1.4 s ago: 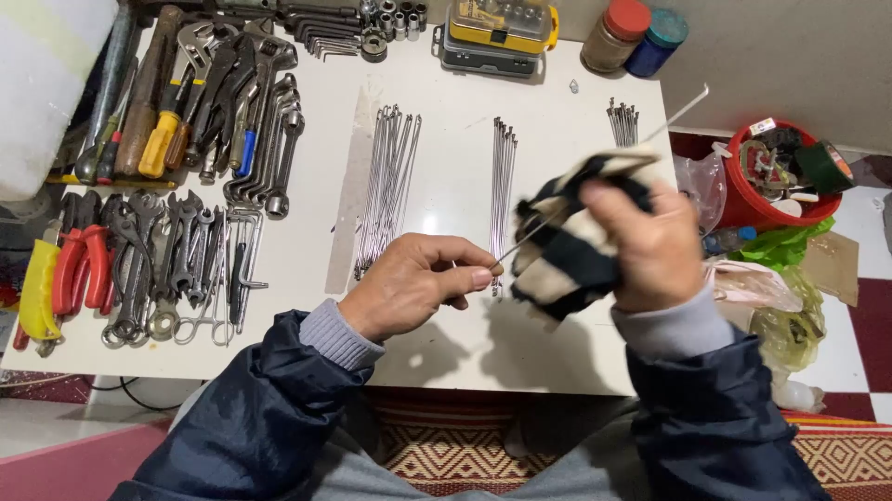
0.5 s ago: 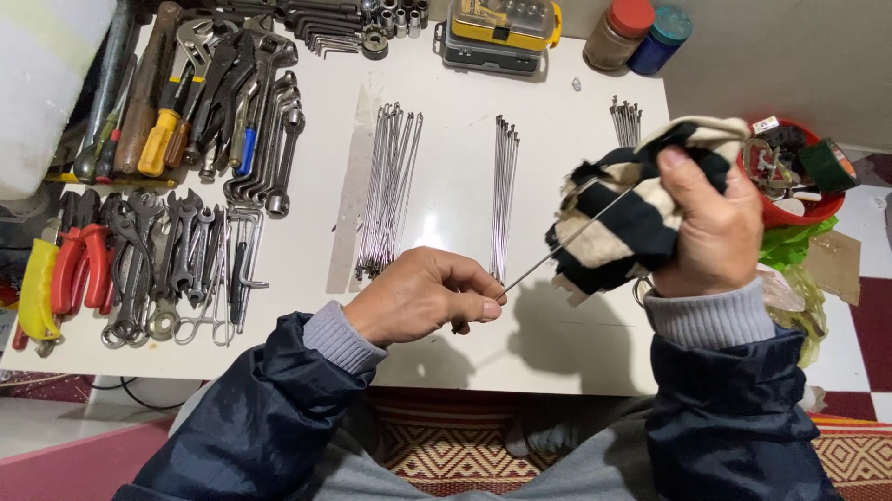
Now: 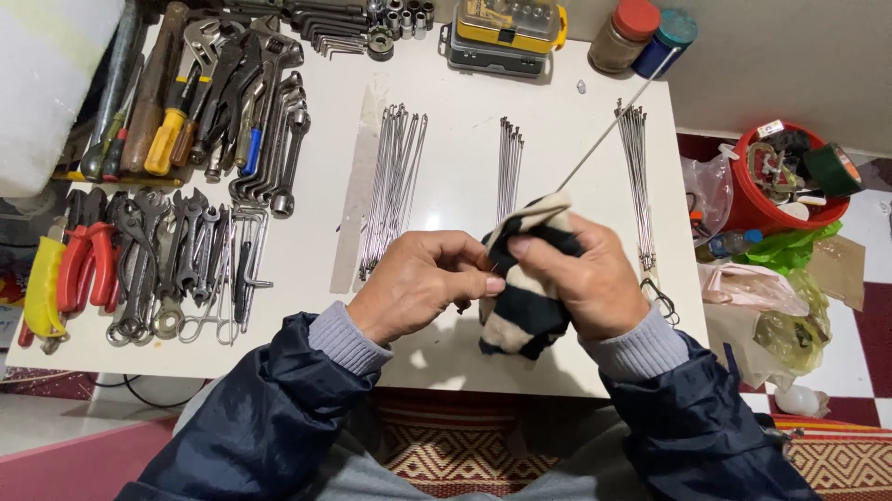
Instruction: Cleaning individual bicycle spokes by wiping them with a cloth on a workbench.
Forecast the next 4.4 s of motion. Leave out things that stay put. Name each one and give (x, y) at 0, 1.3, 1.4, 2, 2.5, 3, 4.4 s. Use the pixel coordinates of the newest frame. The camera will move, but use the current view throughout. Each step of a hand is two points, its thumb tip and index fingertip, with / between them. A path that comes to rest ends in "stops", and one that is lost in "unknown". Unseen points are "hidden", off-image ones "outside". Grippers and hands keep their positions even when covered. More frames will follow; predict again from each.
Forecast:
black and cream striped cloth: (530, 278) (532, 283) (540, 272) (569, 243) (601, 225) (589, 248) (569, 238)
silver bicycle spoke: (574, 171) (562, 173) (571, 178) (543, 221) (496, 227) (452, 220) (462, 236)
left hand: (502, 284)/(499, 267) (490, 280)/(508, 282) (492, 287)/(511, 287) (494, 264)/(503, 265) (469, 239)/(471, 243) (451, 216)/(451, 218) (461, 234)/(467, 240)
right hand: (501, 234)/(511, 219) (503, 260)/(507, 235) (514, 249)/(515, 224) (567, 194)/(580, 183) (617, 172)/(625, 182) (584, 220)/(587, 205) (591, 187)/(597, 189)

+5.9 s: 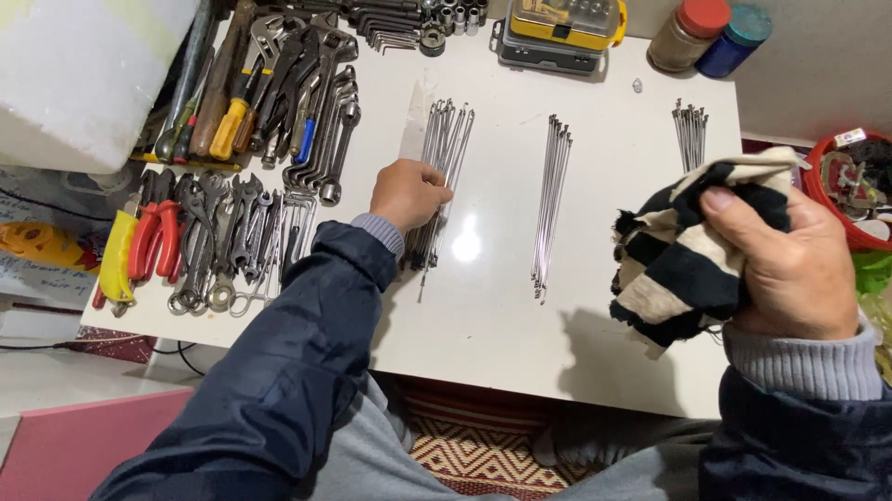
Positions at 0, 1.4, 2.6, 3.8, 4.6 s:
black and cream striped cloth: (690, 248) (724, 245) (723, 243) (670, 247) (647, 253)
silver bicycle spoke: hidden hidden (547, 204) (626, 254) (623, 241)
left hand: (448, 192)/(445, 195) (538, 248)/(517, 260) (544, 244)/(543, 256) (530, 342)/(540, 326) (531, 326)/(540, 308)
right hand: (709, 192)/(714, 193) (743, 188)/(749, 173) (744, 190)/(742, 182) (696, 179)/(704, 185) (671, 204)/(667, 187)

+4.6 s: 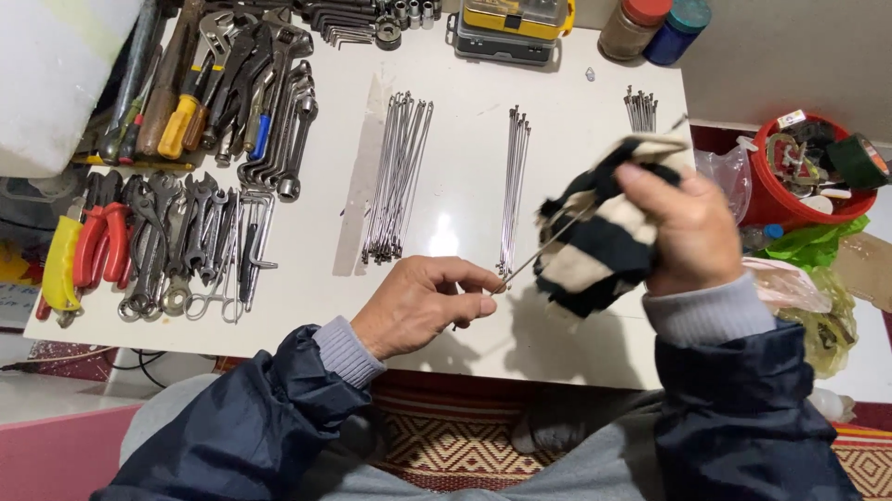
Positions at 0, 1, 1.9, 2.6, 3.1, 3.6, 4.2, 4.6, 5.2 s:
black and cream striped cloth: (602, 227) (613, 227) (628, 217) (541, 278) (618, 229) (531, 289) (616, 224) (527, 288) (620, 223)
silver bicycle spoke: (578, 217) (591, 227) (591, 224) (564, 194) (593, 225) (562, 192) (594, 221) (574, 188) (599, 222)
left hand: (495, 306)/(503, 288) (496, 319)/(513, 309) (497, 314)/(505, 296) (495, 292)/(500, 273) (498, 322)/(510, 311) (499, 288)/(499, 279) (500, 312)/(505, 299) (494, 287)/(512, 278) (493, 320)/(508, 315)
right hand: (620, 178)/(617, 162) (652, 152)/(636, 151) (658, 144)/(644, 164) (509, 228)/(515, 232) (647, 164)/(642, 159) (517, 244)/(511, 251) (647, 159)/(634, 163) (509, 246)/(515, 239) (659, 155)/(641, 171)

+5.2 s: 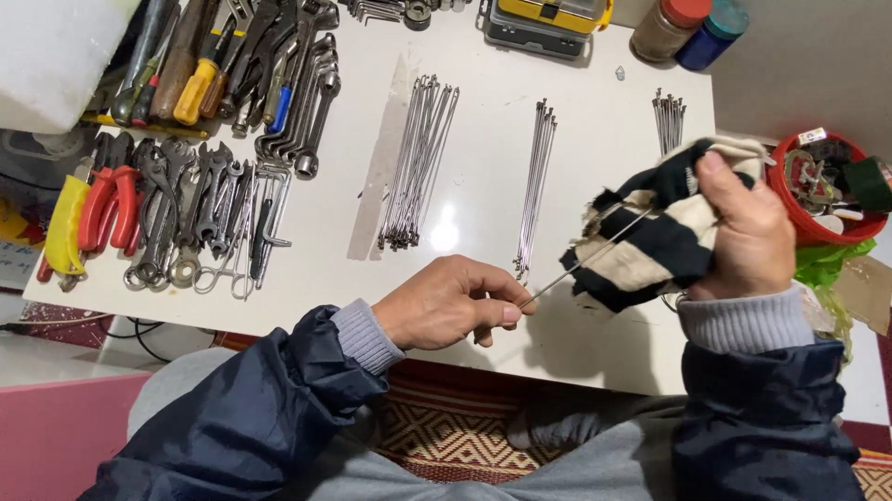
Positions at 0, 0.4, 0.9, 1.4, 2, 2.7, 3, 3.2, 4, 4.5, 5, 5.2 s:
black and cream striped cloth: (655, 225) (557, 290) (648, 233) (594, 243) (565, 233) (536, 258) (538, 255) (568, 259) (543, 289) (663, 219) (543, 293) (587, 259)
silver bicycle spoke: (634, 223) (598, 190) (625, 224) (558, 250) (553, 192) (489, 191) (491, 174) (511, 180) (616, 175) (648, 217) (626, 170) (633, 187)
left hand: (515, 314)/(530, 311) (515, 285)/(532, 282) (509, 307)/(526, 319) (525, 250)/(526, 281) (532, 255)/(524, 286) (496, 227)/(501, 229) (493, 218)/(498, 208) (502, 227)/(507, 218) (517, 275)/(527, 266) (516, 312)/(526, 310) (520, 286)/(523, 275) (518, 296)/(526, 279)
right hand: (705, 159)/(683, 173) (532, 246)/(534, 243) (685, 165)/(672, 166) (590, 242)/(598, 200) (550, 251)/(528, 247) (521, 278)/(492, 272) (552, 240)/(549, 225) (580, 216)/(578, 208) (525, 240)/(537, 229) (727, 138)/(688, 156) (532, 253)/(533, 243) (585, 204)/(590, 195)

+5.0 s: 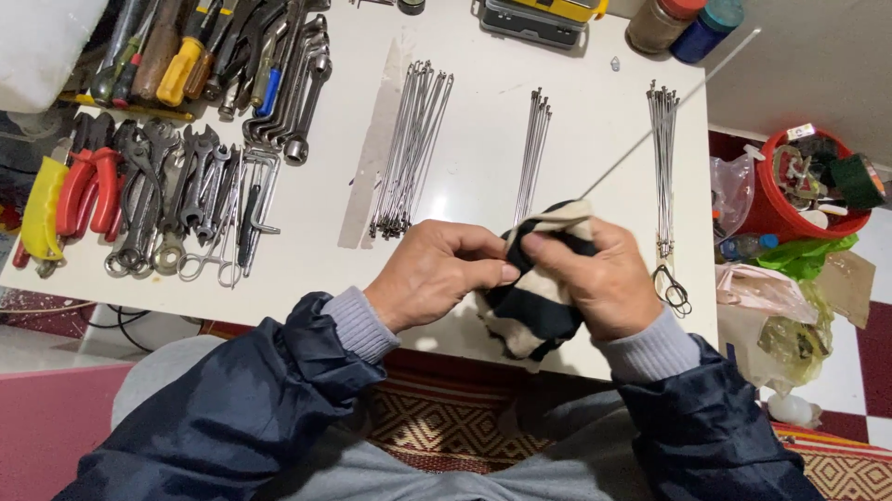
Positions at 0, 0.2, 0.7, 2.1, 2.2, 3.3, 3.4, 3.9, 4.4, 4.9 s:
black and cream striped cloth: (538, 281) (582, 247) (640, 226) (589, 243) (575, 253) (577, 256) (601, 236) (617, 237) (630, 222) (576, 246)
silver bicycle spoke: (623, 157) (630, 175) (633, 210) (541, 283) (542, 266) (526, 239) (522, 238) (497, 247) (521, 267) (521, 253)
left hand: (515, 274)/(517, 263) (513, 284)/(521, 268) (511, 289)/(526, 280) (527, 313)/(533, 308) (529, 293)/(537, 279) (499, 264)/(511, 258) (499, 268)/(508, 260) (483, 257)/(489, 253) (502, 287)/(513, 280) (509, 274)/(519, 267)
right hand: (527, 241)/(528, 232) (582, 192)/(586, 183) (682, 155)/(673, 158) (621, 187)/(619, 178) (588, 196)/(595, 186) (584, 206)/(596, 194) (631, 185)/(636, 167) (631, 191)/(629, 185) (640, 189)/(647, 173) (598, 184)/(600, 180)

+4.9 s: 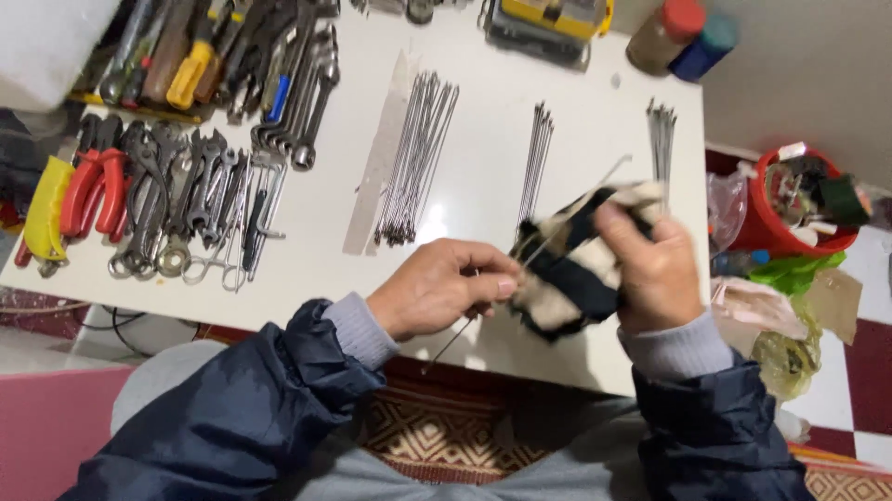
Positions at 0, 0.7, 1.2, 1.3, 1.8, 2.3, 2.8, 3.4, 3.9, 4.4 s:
black and cream striped cloth: (578, 259) (619, 240) (542, 291) (540, 292) (650, 231) (587, 265) (626, 241) (597, 259) (639, 240) (640, 242)
silver bicycle spoke: (525, 264) (572, 262) (563, 225) (565, 217) (637, 231) (630, 208) (617, 230) (630, 214) (615, 231) (614, 238)
left hand: (513, 284)/(522, 278) (506, 314)/(523, 311) (511, 289)/(518, 297) (509, 288)/(515, 294) (513, 331)/(523, 330) (513, 296)/(533, 296) (514, 316)/(523, 314) (521, 301)/(517, 291) (505, 312)/(509, 309) (499, 320)/(507, 317)
right hand: (600, 199)/(602, 195) (655, 180)/(658, 175) (537, 254)/(540, 244) (533, 254)/(535, 245) (701, 171)/(692, 169) (610, 222)/(608, 207) (656, 193)/(653, 189) (622, 210)/(618, 206) (672, 186)/(672, 182) (681, 187)/(687, 181)

